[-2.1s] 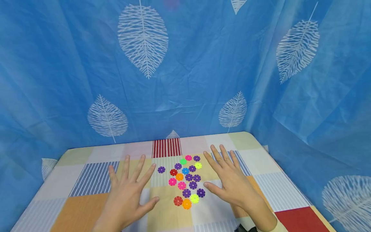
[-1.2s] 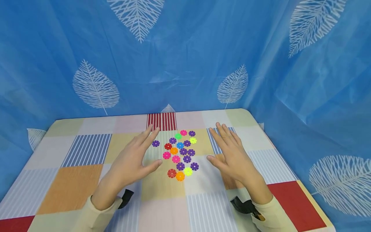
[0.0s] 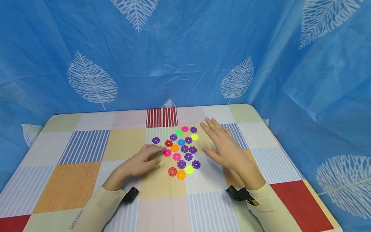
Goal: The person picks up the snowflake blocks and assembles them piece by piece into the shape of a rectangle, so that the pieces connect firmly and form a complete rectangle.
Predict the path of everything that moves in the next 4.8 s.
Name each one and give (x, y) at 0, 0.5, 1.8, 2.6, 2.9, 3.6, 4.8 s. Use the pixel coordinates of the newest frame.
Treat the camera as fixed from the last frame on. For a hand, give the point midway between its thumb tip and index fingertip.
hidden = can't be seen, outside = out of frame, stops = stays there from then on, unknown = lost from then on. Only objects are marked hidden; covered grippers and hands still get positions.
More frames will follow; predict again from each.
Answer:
pink snowflake block: (167, 153) (162, 157) (162, 160) (163, 153) (164, 153) (166, 154) (165, 149)
left hand: (165, 156) (164, 157) (163, 163) (164, 154) (165, 155) (167, 156) (165, 148)
right hand: (203, 136) (204, 137) (200, 143) (190, 166) stops

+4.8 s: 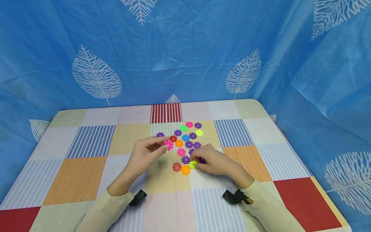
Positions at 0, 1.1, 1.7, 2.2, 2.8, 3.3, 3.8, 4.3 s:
pink snowflake block: (169, 145) (170, 147) (172, 149) (173, 151) (175, 154) (178, 156) (179, 161) (179, 162)
yellow snowflake block: (193, 164) (195, 157) (195, 148) (196, 145) (191, 151) (189, 154) (190, 158) (189, 160)
left hand: (169, 144) (172, 150) (175, 152) (177, 154) (178, 157) (180, 159) (182, 164) (182, 165)
right hand: (194, 165) (195, 157) (198, 151) (195, 148) (191, 154) (190, 158) (190, 161) (188, 163)

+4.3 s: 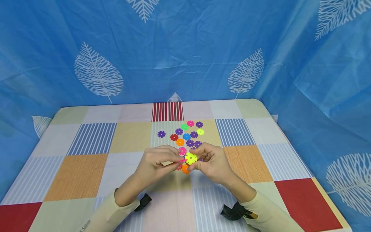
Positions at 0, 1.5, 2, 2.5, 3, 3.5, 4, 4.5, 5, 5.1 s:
pink snowflake block: (180, 161) (179, 159) (167, 149) (168, 149) (169, 150) (171, 152) (174, 154) (174, 156) (176, 158) (176, 158)
yellow snowflake block: (191, 159) (188, 157) (178, 146) (178, 147) (179, 147) (181, 150) (183, 152) (184, 153) (186, 156) (186, 156)
purple snowflake block: (203, 160) (203, 160) (203, 160) (203, 159) (203, 159) (202, 147) (202, 150) (200, 153) (198, 155) (198, 155)
left hand: (183, 164) (183, 161) (174, 151) (173, 151) (175, 152) (177, 154) (179, 156) (179, 157) (180, 160) (180, 161)
right hand: (190, 162) (189, 160) (203, 142) (202, 159) (203, 159) (203, 150) (200, 152) (199, 154) (197, 156) (197, 157)

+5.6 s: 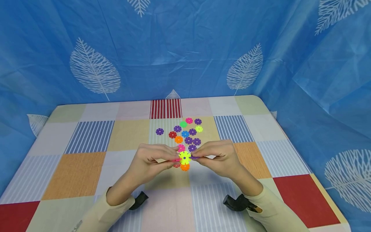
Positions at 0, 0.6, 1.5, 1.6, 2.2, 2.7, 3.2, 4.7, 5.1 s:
pink snowflake block: (175, 160) (177, 164) (166, 162) (164, 161) (155, 154) (156, 154) (157, 154) (160, 157) (160, 157)
yellow snowflake block: (185, 158) (186, 161) (175, 161) (174, 161) (164, 154) (164, 154) (165, 154) (167, 157) (166, 158)
purple snowflake block: (196, 158) (196, 162) (187, 160) (185, 161) (173, 151) (174, 151) (175, 152) (177, 155) (176, 156)
left hand: (179, 164) (181, 167) (187, 164) (185, 163) (176, 152) (176, 153) (178, 154) (180, 157) (180, 158)
right hand: (196, 160) (195, 163) (188, 161) (188, 161) (193, 146) (193, 151) (195, 151) (191, 157) (191, 157)

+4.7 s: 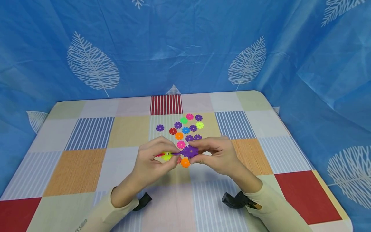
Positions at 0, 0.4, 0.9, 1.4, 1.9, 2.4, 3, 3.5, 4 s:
pink snowflake block: (159, 155) (160, 155) (161, 158) (160, 156) (158, 155) (157, 157) (150, 151) stops
yellow snowflake block: (167, 155) (166, 157) (168, 159) (169, 161) (166, 155) (165, 156) (158, 151) stops
purple snowflake block: (177, 153) (177, 154) (179, 156) (179, 157) (176, 153) (174, 156) (167, 151) stops
purple snowflake block: (192, 152) (192, 152) (189, 153) (188, 154) (185, 151) (183, 155) (176, 149) stops
orange snowflake block: (185, 162) (185, 162) (185, 162) (185, 162) (185, 162) (185, 162) (185, 162) (185, 160) (189, 154)
right hand: (192, 155) (192, 155) (191, 158) (190, 160) (188, 155) (186, 159) (188, 154) (184, 164) (190, 158)

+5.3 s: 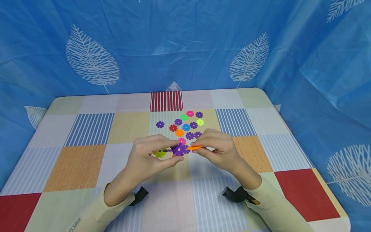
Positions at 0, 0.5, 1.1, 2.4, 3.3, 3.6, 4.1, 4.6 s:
purple snowflake block: (179, 150) (180, 150) (180, 153) (164, 153) (165, 151) (164, 152) (164, 154) (164, 159)
orange snowflake block: (194, 148) (191, 149) (190, 152) (176, 150) (177, 149) (178, 148) (179, 150) (182, 156)
right hand: (194, 150) (191, 152) (190, 155) (188, 151) (190, 153) (189, 148) (190, 151) (192, 158)

